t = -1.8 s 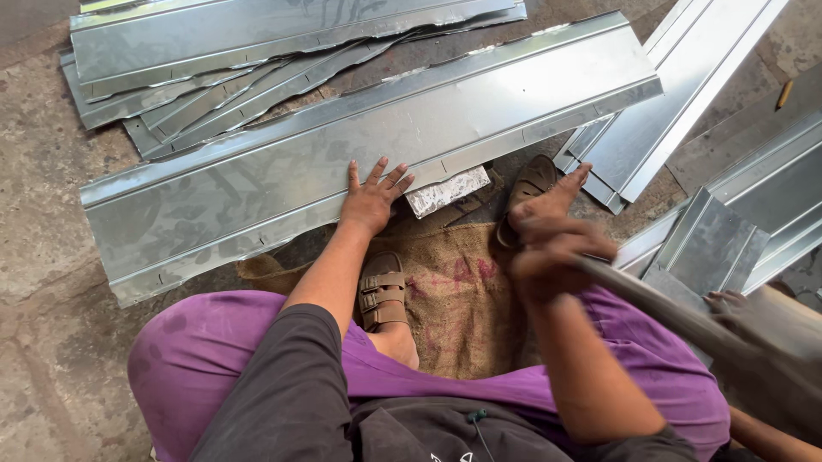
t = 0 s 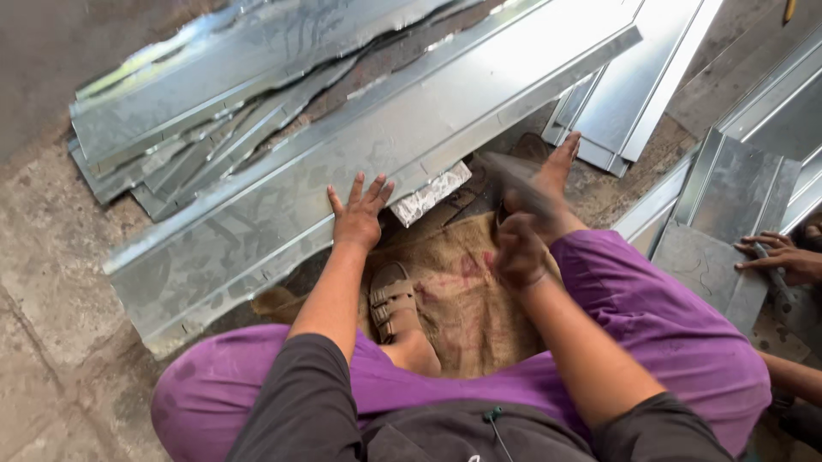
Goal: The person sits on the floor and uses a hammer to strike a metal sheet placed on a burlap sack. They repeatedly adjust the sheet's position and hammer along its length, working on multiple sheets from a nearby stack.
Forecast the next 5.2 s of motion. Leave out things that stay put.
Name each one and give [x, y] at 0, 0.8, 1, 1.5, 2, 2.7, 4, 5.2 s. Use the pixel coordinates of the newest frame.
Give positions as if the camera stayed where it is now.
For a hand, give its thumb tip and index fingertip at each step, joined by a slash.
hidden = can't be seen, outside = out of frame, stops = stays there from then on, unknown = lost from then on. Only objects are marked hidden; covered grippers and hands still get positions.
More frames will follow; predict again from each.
hammer: [516, 199] [508, 178] [469, 208] [452, 209] [475, 187] [455, 204] [484, 175] [520, 189]
long galvanized metal sheet: [366, 154] [346, 178] [346, 181] [345, 187] [338, 191] [333, 192] [290, 216] [293, 213]
left hand: [364, 220]/[391, 184] [364, 216]/[392, 185] [363, 215]/[391, 185] [365, 216]/[384, 182] [365, 215]/[381, 183] [322, 230]/[334, 195] [323, 244]/[322, 204] [338, 243]/[345, 193]
right hand: [530, 202]/[541, 205] [497, 230]/[486, 230] [474, 238]/[472, 235] [474, 232]/[474, 234] [486, 224]/[488, 235] [479, 229]/[489, 235] [492, 201]/[505, 211] [500, 222]/[500, 215]

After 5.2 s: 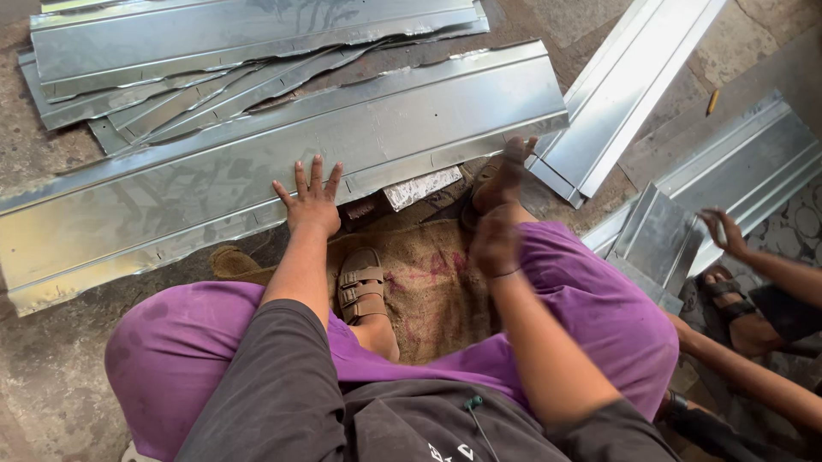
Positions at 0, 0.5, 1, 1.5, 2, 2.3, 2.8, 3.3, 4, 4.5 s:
hammer: [505, 184] [716, 256] [723, 133] [514, 144] [501, 163] [611, 206] [582, 169] [566, 167] [474, 182] [475, 185]
long galvanized metal sheet: [283, 173] [286, 179] [295, 168] [293, 167] [293, 166] [307, 168] [307, 166] [311, 165] [310, 164] [311, 158]
right hand: [484, 209]/[483, 205] [592, 227]/[574, 195] [606, 197]/[585, 197] [504, 199]/[497, 209] [492, 201]/[491, 211] [531, 219]/[520, 212] [521, 210]/[506, 221] [512, 213]/[499, 212] [474, 207]/[474, 222] [473, 215]/[476, 224]

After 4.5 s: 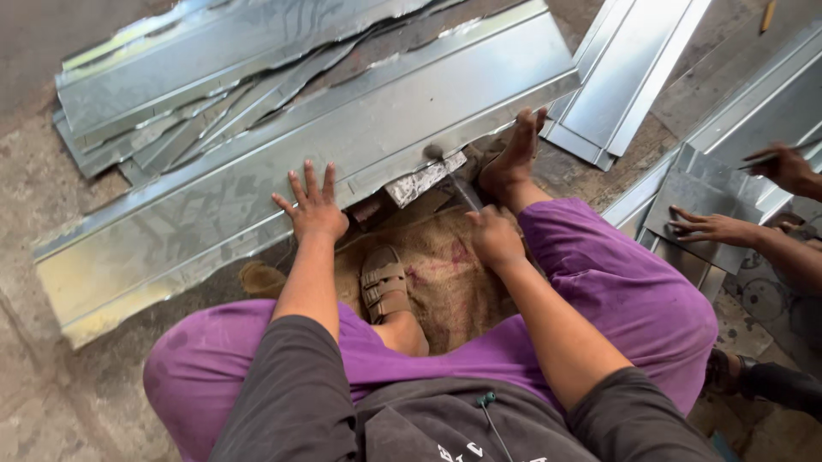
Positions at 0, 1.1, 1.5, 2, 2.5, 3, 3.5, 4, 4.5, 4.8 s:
hammer: [457, 182] [478, 185] [465, 246] [473, 269] stops
long galvanized metal sheet: [315, 164] [292, 185] [348, 162] [354, 154] [355, 161] [286, 14] [260, 41] stops
left hand: [335, 216]/[329, 164] [325, 209]/[329, 168] [323, 215]/[333, 172] [324, 218]/[331, 182] [301, 203]/[316, 182] [186, 65]/[202, 50] [343, 154]/[329, 110] [340, 203]/[335, 186] [363, 187]/[359, 169] [398, 195]/[396, 170]
right hand: [477, 204]/[483, 212] [480, 210]/[487, 229] [476, 287]/[479, 284] [481, 165]/[479, 139] [479, 115]/[467, 113] outside [515, 121]/[545, 81] [466, 151]/[472, 131] [513, 162]/[518, 152] [732, 141]/[747, 142]

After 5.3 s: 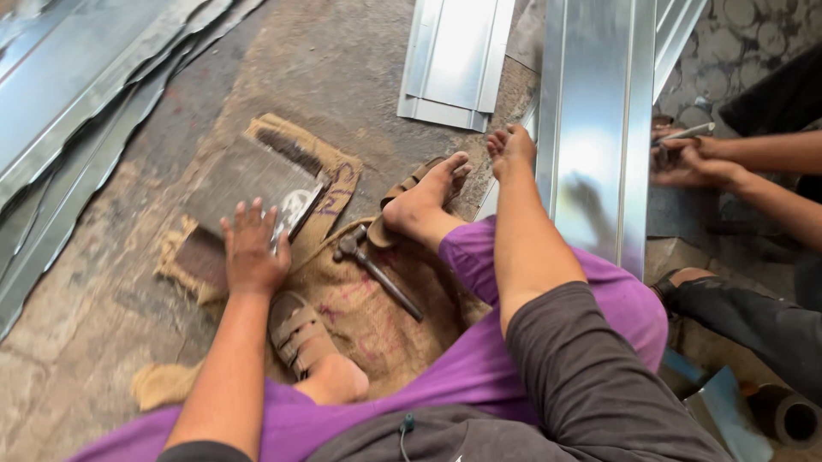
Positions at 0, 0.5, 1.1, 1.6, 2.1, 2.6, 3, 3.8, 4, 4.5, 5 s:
long galvanized metal sheet: [460, 32] [460, 32] [503, 31] [515, 15] [510, 1] [458, 57] [435, 28] [299, 120] [301, 113] [295, 115] [304, 92]
left hand: [285, 236]/[274, 209] [286, 243]/[271, 212] [290, 239]/[276, 211] [289, 242]/[274, 215] [355, 210]/[342, 161] [402, 197]/[413, 169] [328, 163]/[329, 149] [186, 229]/[209, 243] [187, 225]/[189, 239] [191, 236]/[153, 265] [172, 219]/[154, 237]
right hand: [512, 125]/[507, 128] [508, 123]/[501, 132] [523, 113]/[511, 122] [507, 114]/[524, 119] [461, 164]/[485, 162] [441, 201]/[471, 186] [412, 211]/[431, 177] [383, 267]/[380, 261] stops

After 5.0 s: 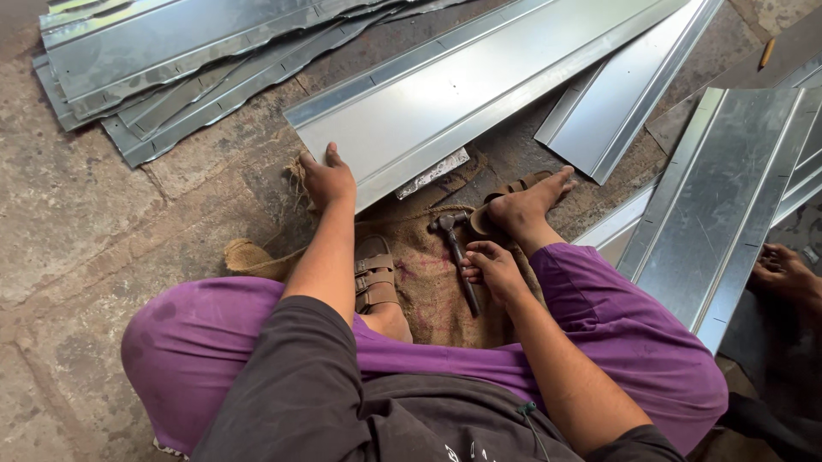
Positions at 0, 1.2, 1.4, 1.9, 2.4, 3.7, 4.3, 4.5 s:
hammer: [457, 257] [451, 259] [454, 262] [459, 246] [567, 140] [559, 139] [492, 155] [688, 271]
long galvanized metal sheet: [495, 77] [470, 96] [476, 96] [494, 91] [503, 84] [514, 83] [506, 78] [516, 84]
left hand: [330, 145]/[308, 155] [330, 154]/[288, 161] [335, 151]/[298, 158] [339, 149]/[310, 158] [341, 149]/[312, 155] [338, 149]/[316, 161] [332, 147]/[307, 158] [335, 148]/[315, 160]
right hand: [470, 253]/[468, 248] [459, 282]/[462, 276] [461, 281]/[465, 269] [461, 264]/[470, 263] [550, 214]/[542, 196] [555, 200]/[527, 201] [498, 203]/[493, 216] [538, 220]/[546, 223]

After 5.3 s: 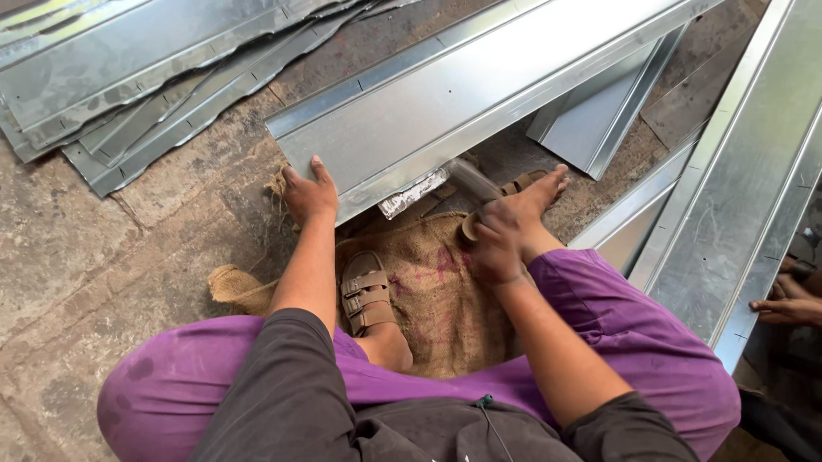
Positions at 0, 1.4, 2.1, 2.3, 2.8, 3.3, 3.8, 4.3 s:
hammer: [478, 193] [515, 204] [532, 182] [657, 333] [662, 265] [485, 191] [579, 245] [463, 207]
long galvanized metal sheet: [495, 74] [497, 80] [498, 86] [498, 79] [502, 77] [496, 80] [496, 75] [504, 89]
right hand: [483, 219]/[477, 230] [490, 230]/[480, 232] [505, 217]/[496, 229] [526, 262]/[508, 244] [557, 256]/[529, 234] [475, 224]/[473, 226] [496, 231]/[486, 231] [473, 234]/[479, 249]

